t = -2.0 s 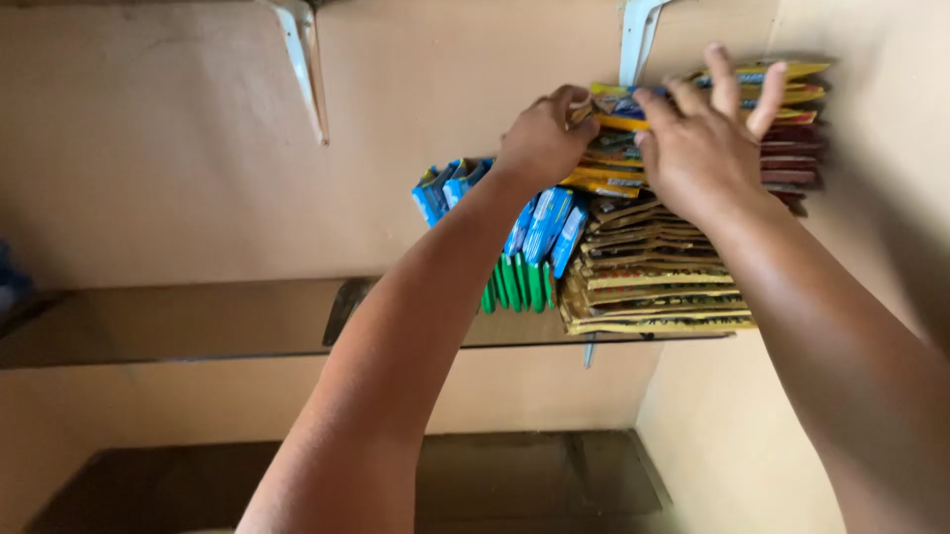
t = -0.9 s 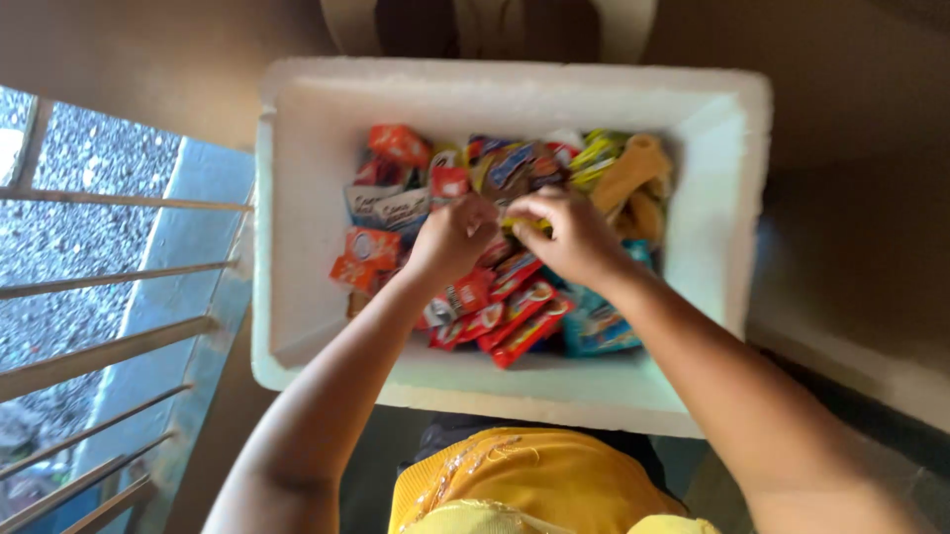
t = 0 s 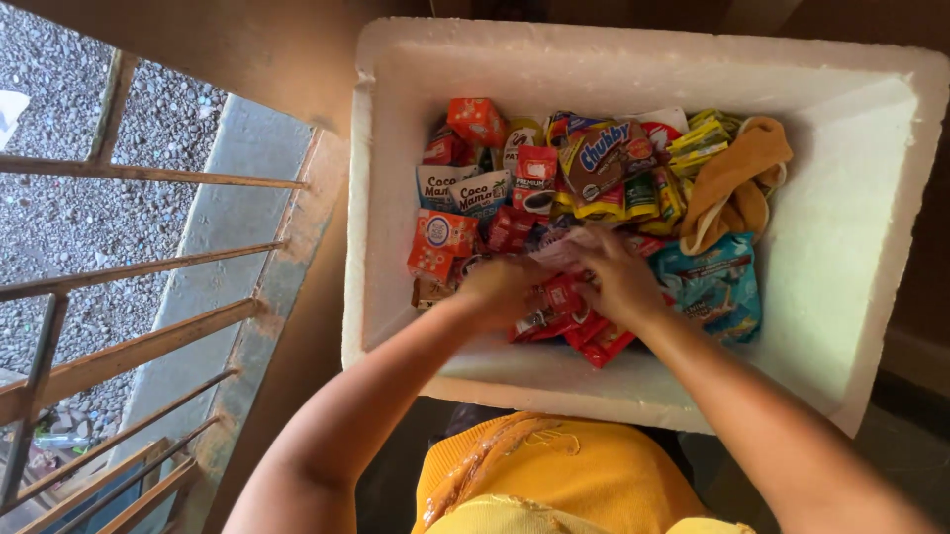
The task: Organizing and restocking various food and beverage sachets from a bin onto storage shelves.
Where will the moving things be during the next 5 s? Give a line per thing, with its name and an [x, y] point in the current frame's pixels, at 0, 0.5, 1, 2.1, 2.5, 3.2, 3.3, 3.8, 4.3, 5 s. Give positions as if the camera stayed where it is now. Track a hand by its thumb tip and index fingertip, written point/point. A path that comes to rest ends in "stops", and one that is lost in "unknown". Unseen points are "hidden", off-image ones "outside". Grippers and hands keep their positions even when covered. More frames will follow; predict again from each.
pink and white sachet pack: [561, 249] [542, 258] [612, 185] [626, 188] stops
gold coffee sachets: [429, 294] [429, 294] hidden [442, 287] [492, 285] [579, 270] [584, 268] [768, 256] hidden hidden
small red Premium sachets: hidden [467, 280] [480, 281] [506, 152] stops
left hand: [543, 300]/[553, 277] [481, 221]/[480, 201] [503, 245]/[500, 242] [478, 294]/[493, 276] [497, 274]/[505, 253] [581, 285]/[562, 235] [591, 299]/[564, 232] [709, 207]/[698, 146] unknown
right hand: [575, 286]/[567, 242] [580, 263]/[580, 254] [660, 193]/[682, 153] [587, 307]/[592, 299] [550, 294]/[554, 281] [592, 252]/[562, 265] [591, 251]/[571, 252] [741, 243]/[711, 203] outside unknown

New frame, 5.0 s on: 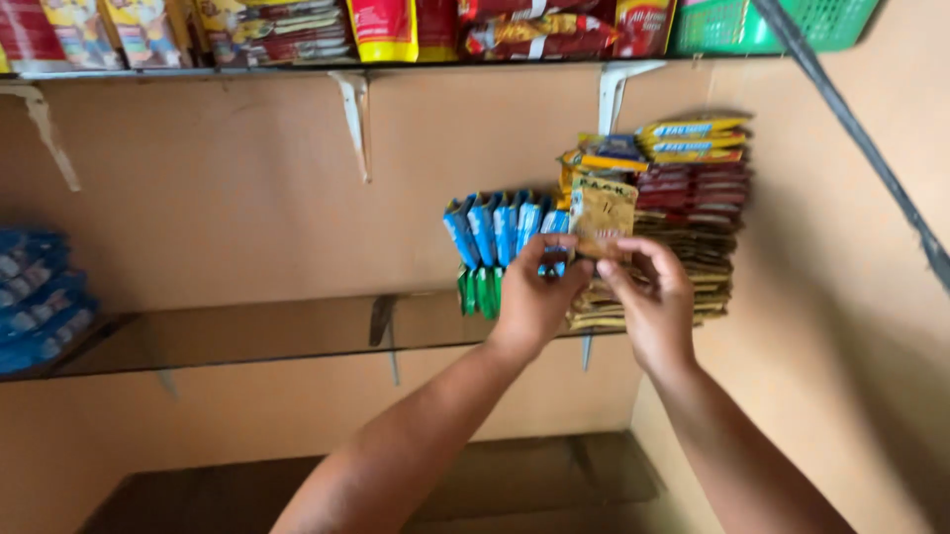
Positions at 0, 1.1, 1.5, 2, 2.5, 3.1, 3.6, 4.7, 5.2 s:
gold coffee sachets: [601, 218] [547, 166] [532, 176] [536, 183] hidden hidden hidden hidden hidden
left hand: [588, 266]/[570, 241] [534, 179]/[526, 157] [517, 188]/[515, 171] [527, 215]/[518, 160] [471, 320]/[465, 296] outside outside outside outside
right hand: [605, 266]/[617, 243] [558, 186]/[560, 165] [543, 196]/[553, 180] [545, 207]/[548, 165] [522, 309]/[512, 300] outside outside outside outside

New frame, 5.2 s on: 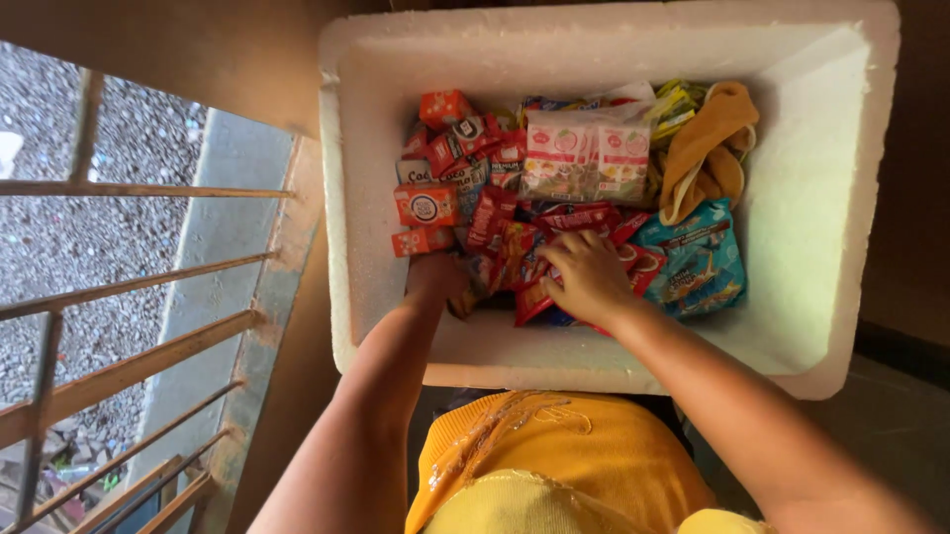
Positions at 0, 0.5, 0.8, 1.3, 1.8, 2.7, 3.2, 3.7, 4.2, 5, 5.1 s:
strip of yellow Tang sachets: [466, 291] [496, 288] [603, 249] [882, 170] [948, 113] outside [784, 351] [773, 301] [744, 153] [824, 299] [865, 327]
left hand: [462, 266]/[450, 265] [478, 282]/[454, 226] [556, 265]/[513, 211] [481, 284]/[485, 220] [826, 269]/outside [910, 119]/[873, 54] outside outside [709, 166]/[646, 70] [826, 150]/[864, 132] [834, 72]/[863, 42]
right hand: [544, 280]/[542, 251] [531, 342]/[532, 215] [661, 346]/[735, 80] unknown

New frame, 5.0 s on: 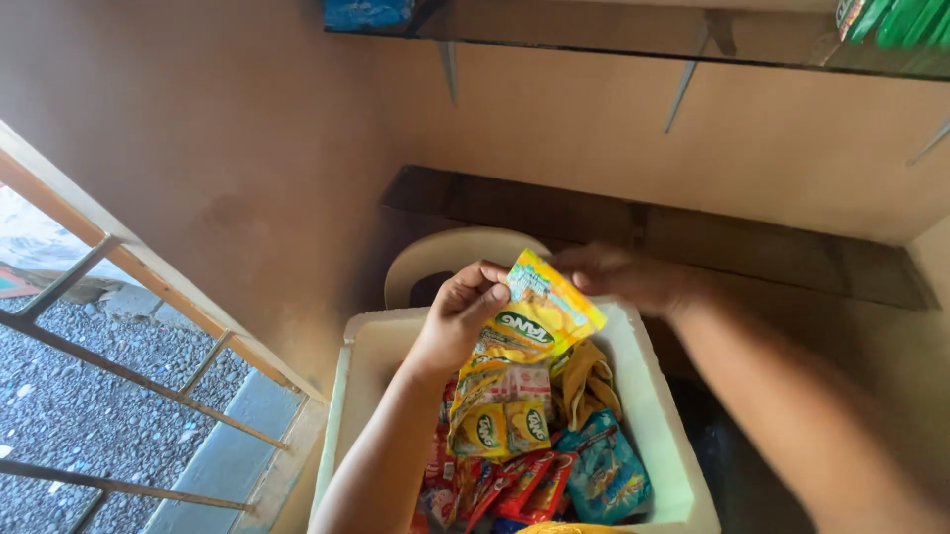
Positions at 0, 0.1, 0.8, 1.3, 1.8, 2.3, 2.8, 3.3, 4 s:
strip of yellow Tang sachets: [527, 329] [523, 322] [616, 245] [649, 187] [561, 277] [563, 277] [590, 257] [581, 274] [558, 305]
left hand: [504, 288]/[511, 286] [497, 274]/[503, 271] [522, 343]/[524, 345] [583, 299]/[582, 288] [520, 248]/[528, 245] [535, 237]/[515, 222] [519, 328]/[519, 320] [500, 330]/[490, 322] [511, 269]/[501, 260]
right hand: [573, 297]/[532, 280] [590, 300]/[518, 276] [666, 175]/[650, 114] [765, 52]/outside [625, 220]/[606, 164] [563, 264]/[560, 229] [655, 199]/[658, 155] [626, 231]/[661, 164] [554, 287]/[581, 225]

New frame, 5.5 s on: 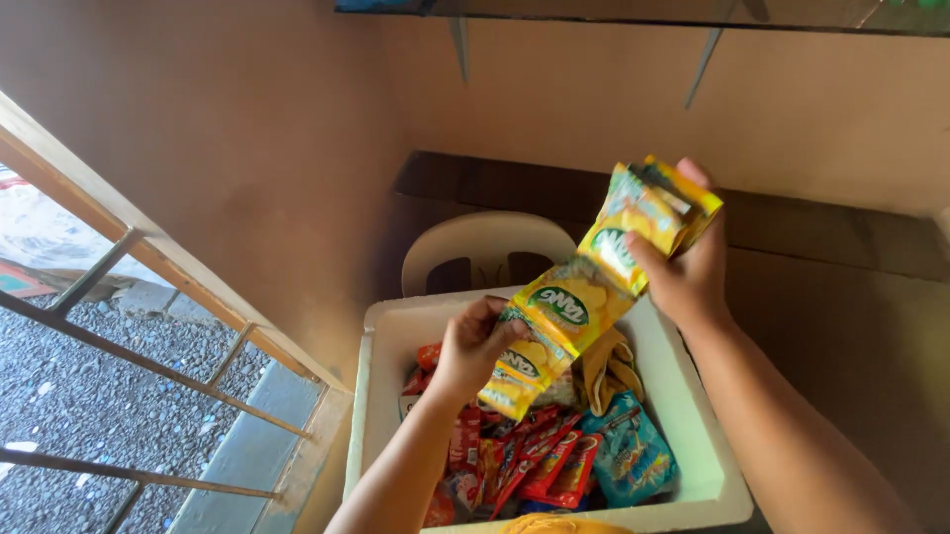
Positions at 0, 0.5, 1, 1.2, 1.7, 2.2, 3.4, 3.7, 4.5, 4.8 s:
strip of yellow Tang sachets: [597, 274] [546, 315] [569, 282] [573, 267] [608, 245] [811, 62] outside outside outside outside
left hand: [520, 324]/[520, 318] [533, 269]/[513, 262] [510, 331]/[491, 285] [541, 357]/[506, 263] [598, 300]/[560, 235] [783, 134]/[739, 51] [824, 60]/outside [863, 38]/outside outside outside
right hand: [632, 235]/[684, 169] [561, 299]/[596, 231] [607, 252]/[657, 195] [596, 267]/[631, 213] [679, 226]/[625, 212] [770, 128]/[810, 40] [835, 31]/[848, 14] [871, 26]/outside outside outside

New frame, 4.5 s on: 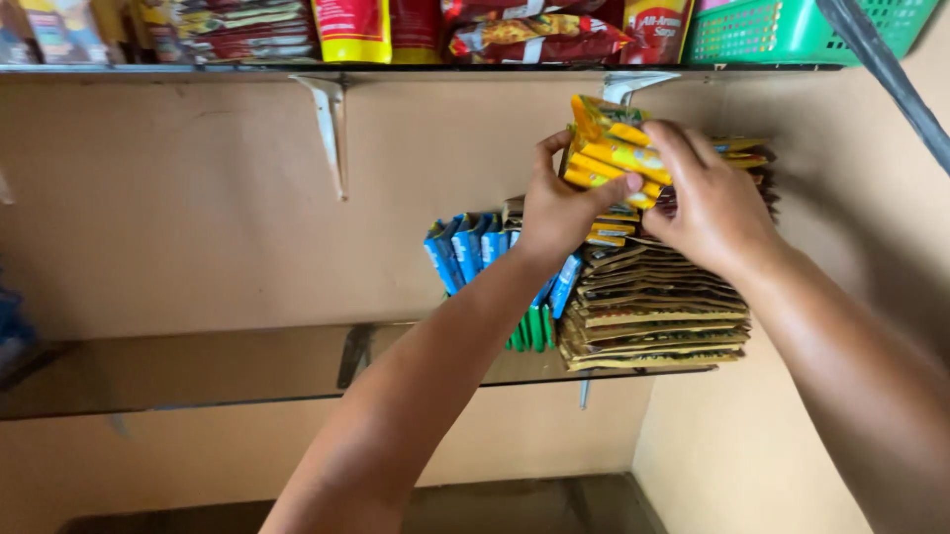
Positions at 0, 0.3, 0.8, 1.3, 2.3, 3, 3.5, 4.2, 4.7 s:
strip of yellow Tang sachets: [616, 153] [629, 137] [631, 153] [632, 151] [625, 170] hidden hidden hidden hidden
left hand: [633, 179]/[580, 135] [651, 157]/[585, 121] [608, 190]/[584, 162] [607, 188]/[574, 161] [580, 219]/[576, 187] outside outside outside outside
right hand: [649, 213]/[651, 125] [661, 184]/[655, 105] [674, 176]/[654, 105] [659, 166]/[674, 99] [596, 220]/[585, 186] outside outside outside outside

